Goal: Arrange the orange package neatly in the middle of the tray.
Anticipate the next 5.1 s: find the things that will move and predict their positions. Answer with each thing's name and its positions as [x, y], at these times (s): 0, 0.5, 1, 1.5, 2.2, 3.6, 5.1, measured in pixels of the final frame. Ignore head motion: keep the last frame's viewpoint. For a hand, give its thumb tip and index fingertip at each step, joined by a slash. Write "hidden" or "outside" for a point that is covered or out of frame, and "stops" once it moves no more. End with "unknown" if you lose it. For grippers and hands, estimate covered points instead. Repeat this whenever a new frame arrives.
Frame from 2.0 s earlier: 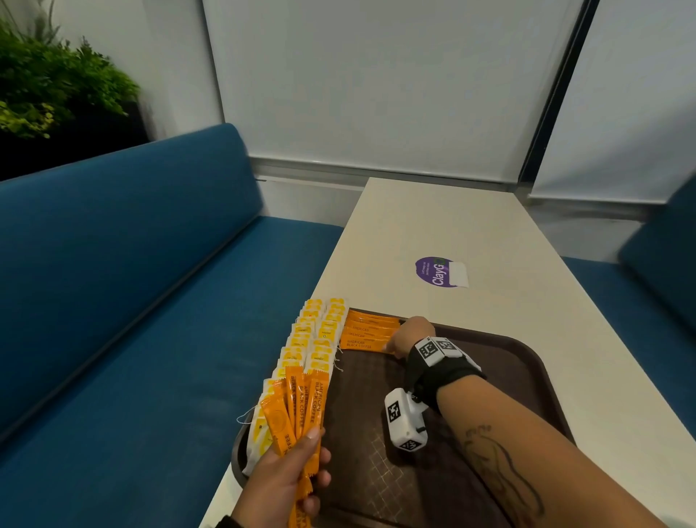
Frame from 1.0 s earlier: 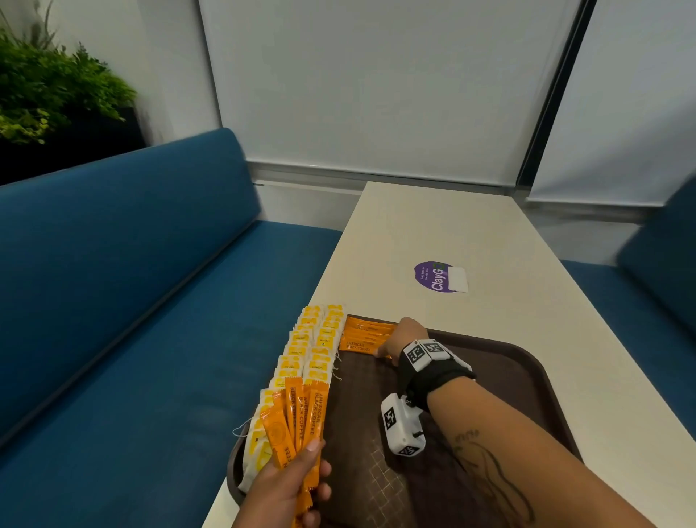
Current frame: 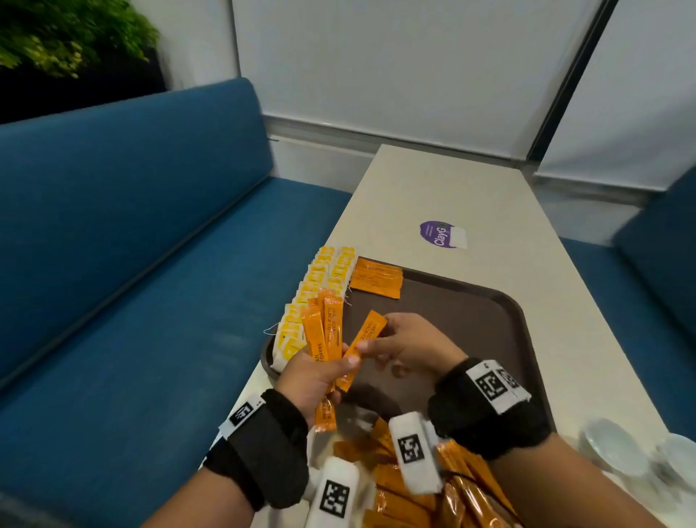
orange sachet: [361, 348] [383, 340] [376, 295] [375, 295] [370, 291] [375, 288] hidden
orange sachet: hidden hidden hidden hidden hidden [335, 310] [374, 291]
left hand: [356, 354]/[351, 350] [347, 350]/[348, 361] [335, 341]/[338, 350] [336, 338]/[338, 343] [341, 337]/[343, 343] [339, 322]/[346, 332] [336, 334]/[338, 339]
right hand: [354, 344]/[364, 345] [376, 339]/[372, 345] [391, 300]/[389, 299] [384, 297]/[397, 301] [387, 294]/[398, 286] [361, 328]/[361, 328] [396, 295]/[398, 293]

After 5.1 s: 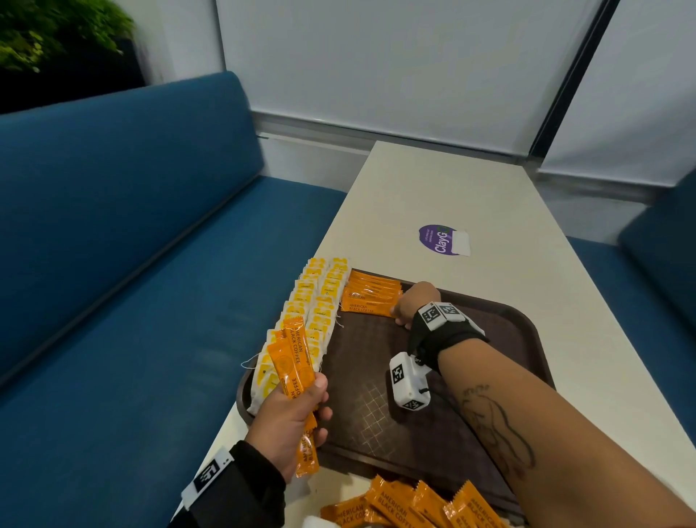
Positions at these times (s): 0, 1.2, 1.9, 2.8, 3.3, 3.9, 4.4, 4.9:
bunch of orange sachets: [297, 376] [297, 372] [315, 392] [307, 354] [309, 353] [314, 357] [311, 357] [308, 355]
orange sachet: hidden hidden [371, 371] [371, 321] [365, 314] [364, 313] [366, 324] [366, 324]
orange sachet: hidden hidden hidden hidden hidden hidden [331, 352] [348, 386]
left hand: [324, 370]/[326, 375] [323, 369]/[327, 374] [345, 388]/[350, 396] [323, 335]/[332, 345] [323, 338]/[331, 344] [330, 343]/[331, 346] [341, 341]/[342, 349] [342, 366]/[324, 378]
right hand: [394, 312]/[396, 310] [372, 316]/[398, 298] [354, 374]/[354, 379] [392, 325]/[394, 321] [392, 312]/[388, 309] [391, 311]/[396, 306] [339, 375]/[352, 365] [376, 358]/[379, 348]

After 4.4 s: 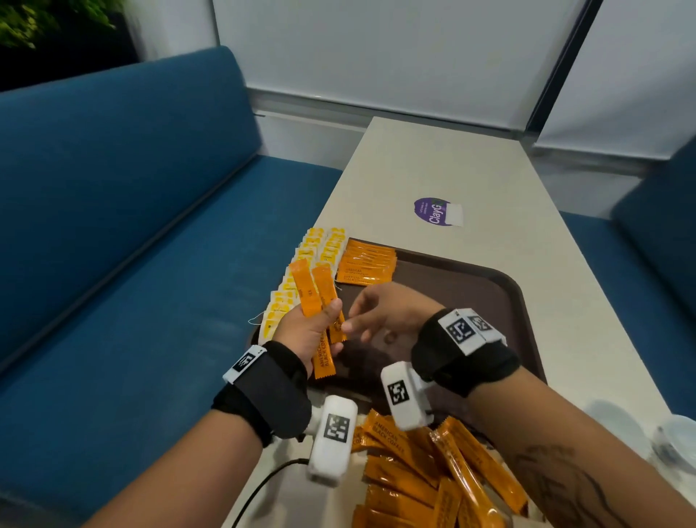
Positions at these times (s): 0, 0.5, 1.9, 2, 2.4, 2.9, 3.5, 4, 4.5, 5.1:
bunch of orange sachets: [312, 310] [309, 309] [307, 313] [312, 314] [322, 316] [314, 332] hidden hidden hidden hidden
orange sachet: [329, 302] [345, 330] [360, 283] [361, 284] [357, 282] [357, 282] hidden hidden hidden hidden
orange sachet: hidden hidden hidden hidden [330, 299] [354, 328] [366, 286] [358, 288] stops
orange sachet: hidden hidden hidden hidden hidden hidden [308, 343] [311, 336] [326, 333] [340, 314]
left hand: [338, 297]/[340, 303] [340, 318]/[324, 329] [322, 314]/[327, 321] [325, 314]/[331, 321] [340, 319]/[342, 324] [341, 338]/[338, 342] [317, 316]/[320, 314] [320, 311]/[319, 314] [320, 305]/[318, 308] [325, 306]/[319, 305]
right hand: [337, 325]/[349, 317] [371, 311]/[374, 301] [387, 283]/[394, 285] [385, 284]/[392, 287] [353, 283]/[359, 287] [374, 314]/[374, 310] [384, 289]/[390, 287] [378, 289]/[388, 294] [375, 288]/[388, 292] [355, 329]/[364, 321]

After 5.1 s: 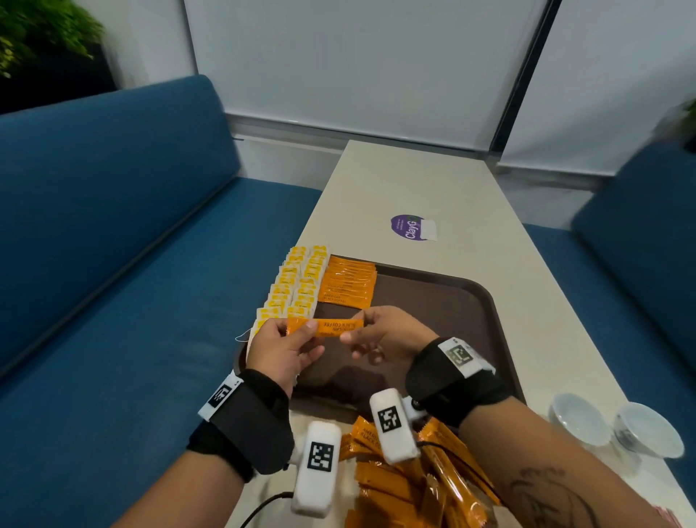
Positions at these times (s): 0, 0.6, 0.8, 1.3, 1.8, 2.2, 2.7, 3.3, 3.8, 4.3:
orange sachet: [325, 327] [359, 310] [350, 310] [344, 306] stops
bunch of orange sachets: hidden hidden hidden hidden hidden [387, 478] [390, 513] [399, 520] [414, 478] [418, 462]
small bunch of orange sachets: hidden hidden hidden hidden hidden hidden [441, 451] [435, 444] [468, 390] [504, 429]
left hand: [311, 320]/[305, 318] [324, 343]/[319, 341] [319, 347]/[316, 349] [314, 349]/[313, 351] [316, 349]/[313, 351] [327, 356]/[322, 355] outside/[409, 503] outside [432, 513]/[422, 484] [418, 471]/[413, 473]
right hand: [340, 340]/[348, 331] [367, 314]/[361, 310] [365, 311]/[365, 311] [358, 305]/[367, 304] [357, 305]/[369, 300] [365, 300]/[383, 296] [428, 492]/[456, 456] [444, 458]/[445, 445] [454, 395]/[468, 394] [483, 438]/[499, 434]

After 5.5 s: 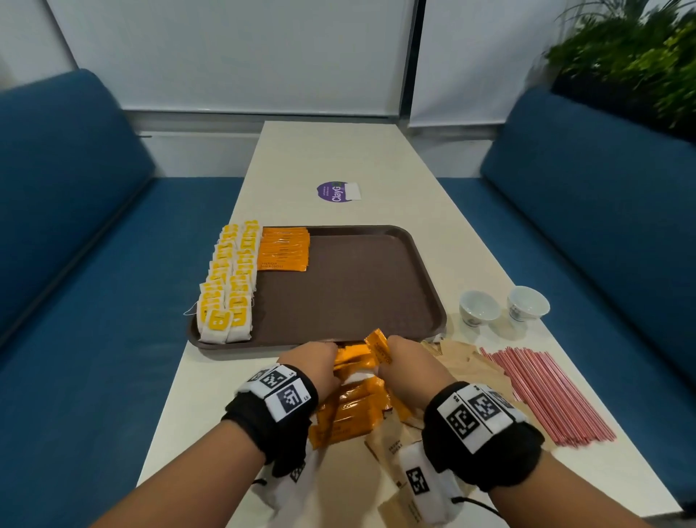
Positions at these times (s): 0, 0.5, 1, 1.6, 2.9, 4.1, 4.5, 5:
bunch of orange sachets: [350, 361] [314, 325] [309, 319] [291, 314] [259, 310] [247, 306] [243, 314] [245, 307]
small bunch of orange sachets: [381, 351] [353, 324] [325, 326] hidden hidden hidden hidden hidden
orange sachet: hidden hidden hidden hidden hidden [264, 295] [270, 268] [286, 270]
left hand: [341, 371]/[336, 360] [323, 316]/[331, 310] [314, 302]/[321, 296] [310, 301]/[308, 300] [272, 298]/[264, 287] [268, 295]/[258, 291] [257, 296]/[254, 295] [256, 285]/[259, 287]
right hand: [373, 359]/[377, 360] [334, 304]/[337, 323] [318, 290]/[303, 306] [298, 288]/[291, 309] [296, 266]/[296, 260] [269, 323]/[277, 316] [292, 275]/[290, 278] [306, 265]/[305, 259]

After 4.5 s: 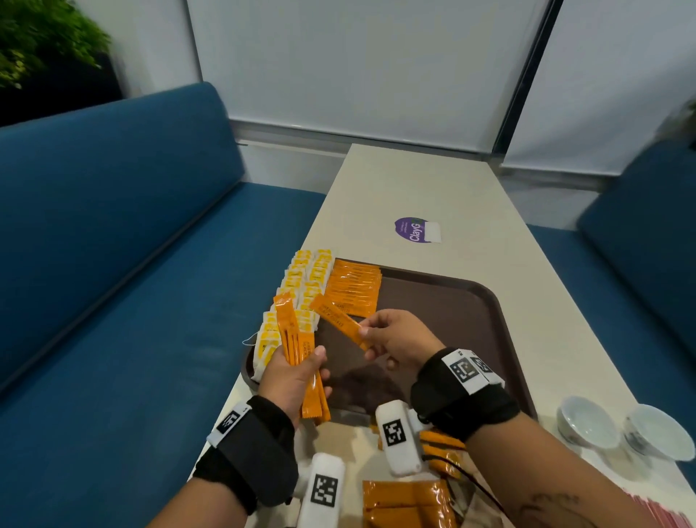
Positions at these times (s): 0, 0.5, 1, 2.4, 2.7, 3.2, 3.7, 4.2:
orange sachet: hidden hidden hidden [317, 362] [328, 338] [357, 320] [346, 323] [345, 321]
left hand: [320, 345]/[317, 341] [321, 333]/[323, 334] [322, 337]/[323, 336] [328, 343]/[322, 343] [325, 341]/[325, 345] [315, 336]/[324, 340] [307, 341]/[317, 342] [304, 340]/[316, 343]
right hand: [361, 329]/[359, 333] [374, 312]/[375, 307] [367, 313]/[372, 316] [319, 402]/[328, 399] [351, 355]/[349, 356] [382, 318]/[378, 317] [368, 318]/[371, 312] [371, 318]/[369, 310]

